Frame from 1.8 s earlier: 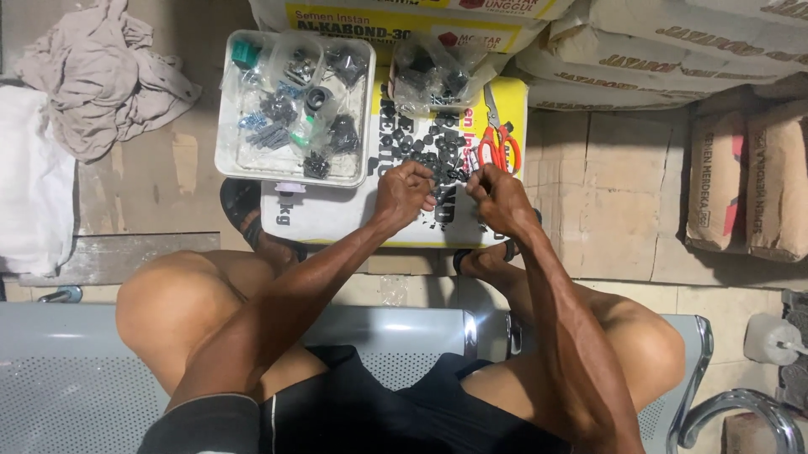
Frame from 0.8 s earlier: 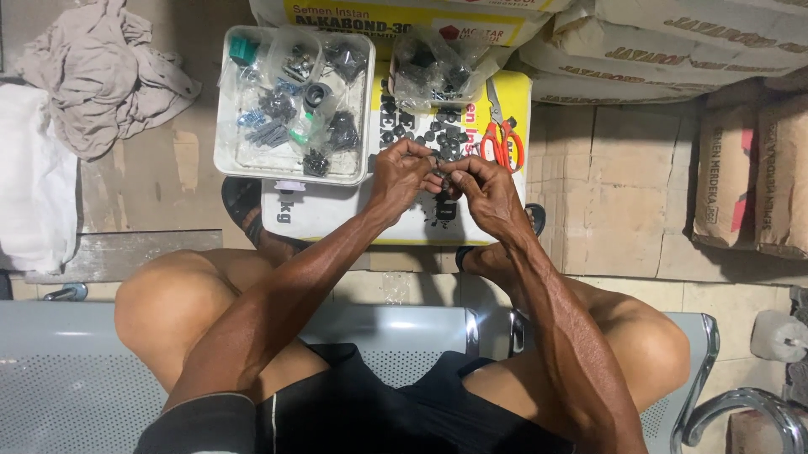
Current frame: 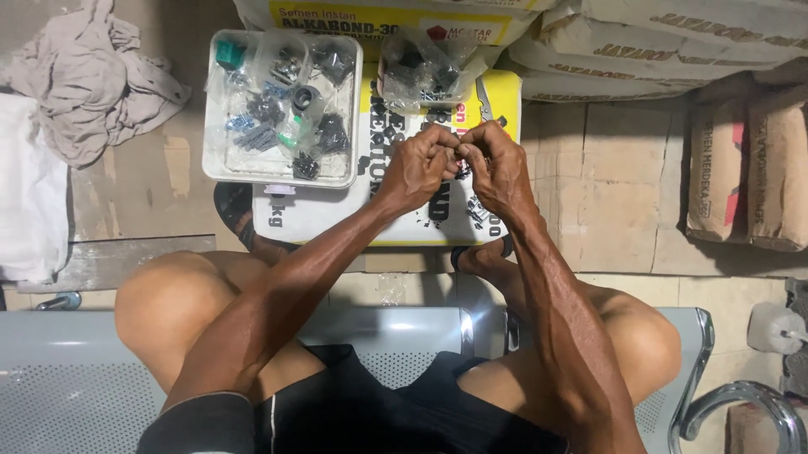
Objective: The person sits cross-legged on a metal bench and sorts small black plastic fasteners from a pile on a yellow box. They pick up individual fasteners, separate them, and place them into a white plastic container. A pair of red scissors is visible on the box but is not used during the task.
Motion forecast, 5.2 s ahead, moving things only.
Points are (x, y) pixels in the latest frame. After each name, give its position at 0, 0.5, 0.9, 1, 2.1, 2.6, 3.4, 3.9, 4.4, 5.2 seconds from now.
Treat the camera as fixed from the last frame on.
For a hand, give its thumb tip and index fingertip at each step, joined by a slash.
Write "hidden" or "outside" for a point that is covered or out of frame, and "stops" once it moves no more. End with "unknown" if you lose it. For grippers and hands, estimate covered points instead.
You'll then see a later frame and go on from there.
small black plastic fastener: hidden hidden hidden (419, 179) (425, 171) (433, 160) (433, 162) (450, 152) (451, 146) (461, 163)
left hand: (447, 152)/(460, 147) (412, 201)/(411, 203) (412, 192)/(414, 190) (411, 190)/(414, 188) (427, 174)/(432, 169) (420, 153)/(420, 146) (423, 155)/(427, 150) (439, 149)/(446, 147) (443, 141)/(451, 138) (416, 193)/(422, 185)
right hand: (467, 143)/(465, 144) (470, 162)/(465, 163) (479, 206)/(476, 201) (481, 201)/(477, 201) (453, 173)/(451, 164) (445, 180)/(439, 159) (445, 172)/(437, 159) (451, 159)/(452, 140) (458, 153)/(462, 121) (464, 167)/(462, 160)

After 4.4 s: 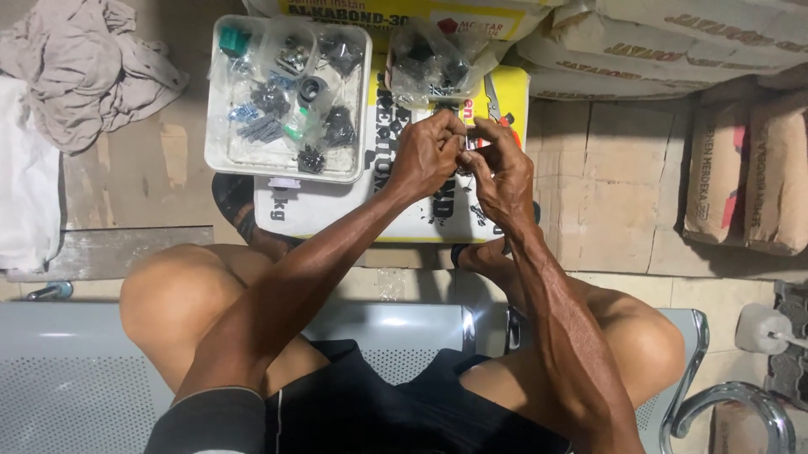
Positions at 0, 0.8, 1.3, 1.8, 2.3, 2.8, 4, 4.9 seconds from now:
small black plastic fastener: (463, 143) (469, 159) hidden hidden hidden hidden hidden hidden
small black plastic fastener: hidden hidden hidden (430, 159) (443, 167) (443, 162) (466, 159) hidden
left hand: (455, 136)/(464, 134) (423, 188)/(429, 181) (427, 190)/(427, 194) (432, 173)/(431, 156) (434, 158)/(435, 154) (430, 156)/(435, 152) (409, 192)/(412, 180) (428, 179)/(432, 178)
right hand: (471, 150)/(478, 117) (471, 163)/(470, 157) (474, 193)/(469, 187) (476, 179)/(466, 167) (455, 174)/(450, 167) (452, 168)/(448, 166) (471, 163)/(474, 155) (475, 207)/(469, 203)

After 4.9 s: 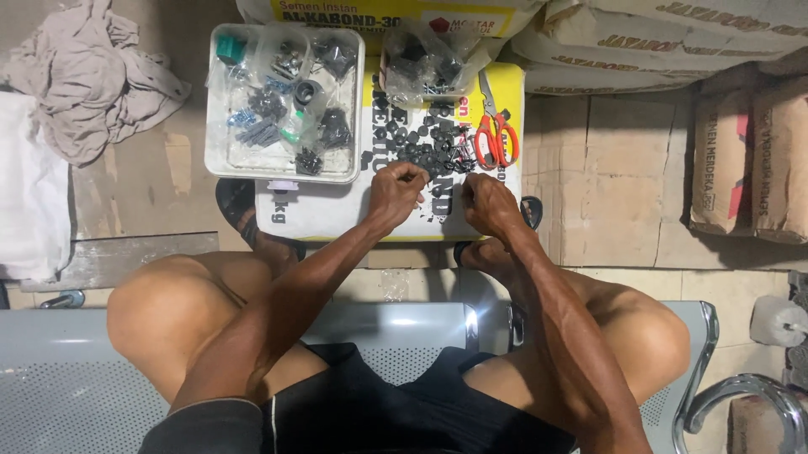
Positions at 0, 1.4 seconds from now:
small black plastic fastener: (413, 178) (436, 168)
left hand: (424, 178)/(428, 178) (426, 157)/(428, 153)
right hand: (472, 205)/(467, 201) (447, 169)/(438, 165)

